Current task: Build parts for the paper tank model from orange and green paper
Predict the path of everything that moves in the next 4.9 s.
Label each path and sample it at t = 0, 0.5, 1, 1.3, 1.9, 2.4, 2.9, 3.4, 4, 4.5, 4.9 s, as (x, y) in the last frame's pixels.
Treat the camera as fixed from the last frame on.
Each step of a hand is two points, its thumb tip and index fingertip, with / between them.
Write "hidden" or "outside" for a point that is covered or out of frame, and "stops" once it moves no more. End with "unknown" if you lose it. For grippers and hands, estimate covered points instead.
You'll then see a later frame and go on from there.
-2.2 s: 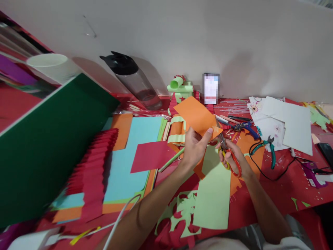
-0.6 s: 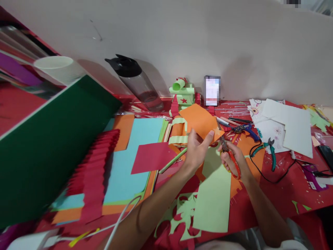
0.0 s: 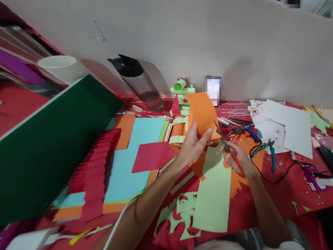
orange paper sheet: (203, 115) (209, 114) (211, 116) (214, 115) (213, 122) (224, 117) (224, 124) (223, 127) stops
left hand: (215, 128)/(211, 124) (216, 132)/(212, 121) (217, 134)/(211, 128) (215, 130)/(210, 125) (219, 129)/(214, 128) (214, 128)/(212, 123) (216, 131)/(215, 123) (217, 131)/(215, 127) (216, 131)/(213, 127) stops
right hand: (222, 154)/(221, 151) (221, 157)/(221, 153) (221, 154)/(221, 154) (222, 154)/(222, 154) (224, 153)/(223, 152) (225, 158)/(222, 153) (222, 160)/(222, 154) (222, 160)/(222, 156) (221, 160)/(223, 156) stops

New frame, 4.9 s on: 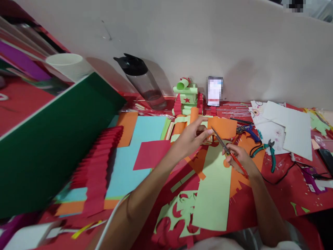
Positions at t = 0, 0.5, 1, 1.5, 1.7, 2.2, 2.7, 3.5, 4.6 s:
orange paper sheet: (223, 128) (222, 127) (220, 124) (214, 124) (215, 123) (214, 124) (214, 123) (214, 124) (218, 122)
left hand: (215, 130)/(212, 124) (215, 129)/(211, 124) (218, 128)/(207, 123) (222, 134)/(217, 131) (223, 135)/(217, 134) (222, 136)/(217, 134) (221, 135)/(216, 135) (219, 130)/(214, 135) (223, 136)/(218, 135)
right hand: (220, 158)/(224, 156) (220, 157)/(224, 156) (222, 154)/(222, 153) (228, 153)/(221, 152) (227, 155)/(221, 152) (227, 152)/(222, 153) (225, 152)/(223, 154) (228, 155)/(222, 153) (226, 152)/(224, 153)

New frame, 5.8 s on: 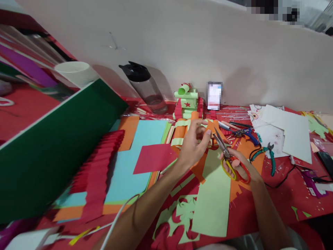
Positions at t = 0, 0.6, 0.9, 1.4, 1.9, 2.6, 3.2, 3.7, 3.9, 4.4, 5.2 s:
orange paper sheet: (216, 131) (221, 131) (223, 136) (224, 136) (223, 136) (222, 136) (222, 137) (221, 136) (221, 137) stops
left hand: (212, 130)/(207, 126) (212, 129)/(207, 127) (217, 134)/(210, 131) (217, 135)/(216, 131) (218, 135)/(214, 128) (216, 135)/(211, 129) stops
right hand: (234, 161)/(221, 160) (237, 164)/(228, 162) (229, 165)/(226, 162) (228, 157)/(224, 158) (224, 160)/(222, 157) (223, 160)/(221, 158) stops

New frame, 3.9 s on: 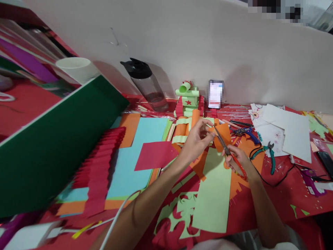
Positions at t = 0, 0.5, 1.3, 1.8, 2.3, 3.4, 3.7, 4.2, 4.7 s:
orange paper sheet: (222, 135) (221, 135) (220, 136) (220, 136) (219, 134) (218, 171) (214, 162) (222, 155) (229, 163)
scissors with red and yellow handles: (227, 151) (227, 151) (227, 152) (227, 152) (245, 161) (218, 101) (232, 98) (237, 139) (231, 143)
left hand: (217, 133)/(213, 128) (218, 134)/(212, 127) (218, 135)/(212, 128) (218, 135)/(213, 128) (215, 132)/(211, 124) (213, 156)/(218, 157) (213, 147)/(211, 149) (214, 140)/(208, 141) (215, 153)/(207, 157)
right hand: (224, 159)/(223, 156) (222, 157)/(223, 157) (222, 157)/(223, 156) (221, 156)/(223, 157) (246, 170)/(240, 166) (220, 107)/(216, 99) (223, 103)/(227, 99) (220, 149)/(229, 141) (221, 157)/(224, 146)

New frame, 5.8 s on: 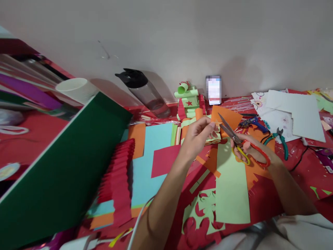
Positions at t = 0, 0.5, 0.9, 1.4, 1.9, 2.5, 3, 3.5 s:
orange paper sheet: (227, 120) (234, 123) (232, 122) (231, 122) (232, 122) (232, 126) (232, 128) (233, 129)
left hand: (217, 123)/(215, 131) (223, 127)/(220, 133) (223, 126)/(219, 135) (222, 126)/(219, 135) (221, 125)/(219, 133) (219, 122)/(217, 132) (217, 124)/(215, 134) (222, 125)/(218, 134)
right hand: (245, 145)/(233, 148) (241, 144)/(230, 148) (236, 143)/(228, 145) (233, 143)/(228, 146) (231, 144)/(229, 146) (232, 145)/(229, 147) (231, 145)/(229, 149) (236, 148)/(228, 149)

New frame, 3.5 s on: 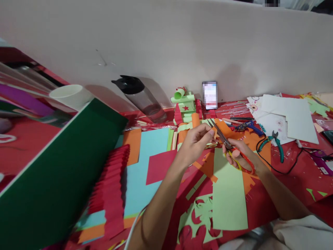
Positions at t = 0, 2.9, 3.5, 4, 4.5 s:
orange paper sheet: (228, 133) (204, 181) stops
scissors with red and yellow handles: (229, 147) (244, 134) (234, 138) (243, 133) (240, 135)
tiny orange paper cutout: hidden hidden (224, 147) (227, 142) (220, 132)
left hand: (217, 130)/(214, 139) (212, 158)/(213, 159) (225, 152)/(218, 157) (230, 141)/(223, 145) (220, 132)/(215, 137)
right hand: (231, 152)/(224, 153) (249, 133)/(237, 141) (224, 152)/(227, 141) (229, 141)/(235, 135) (234, 142)/(232, 138)

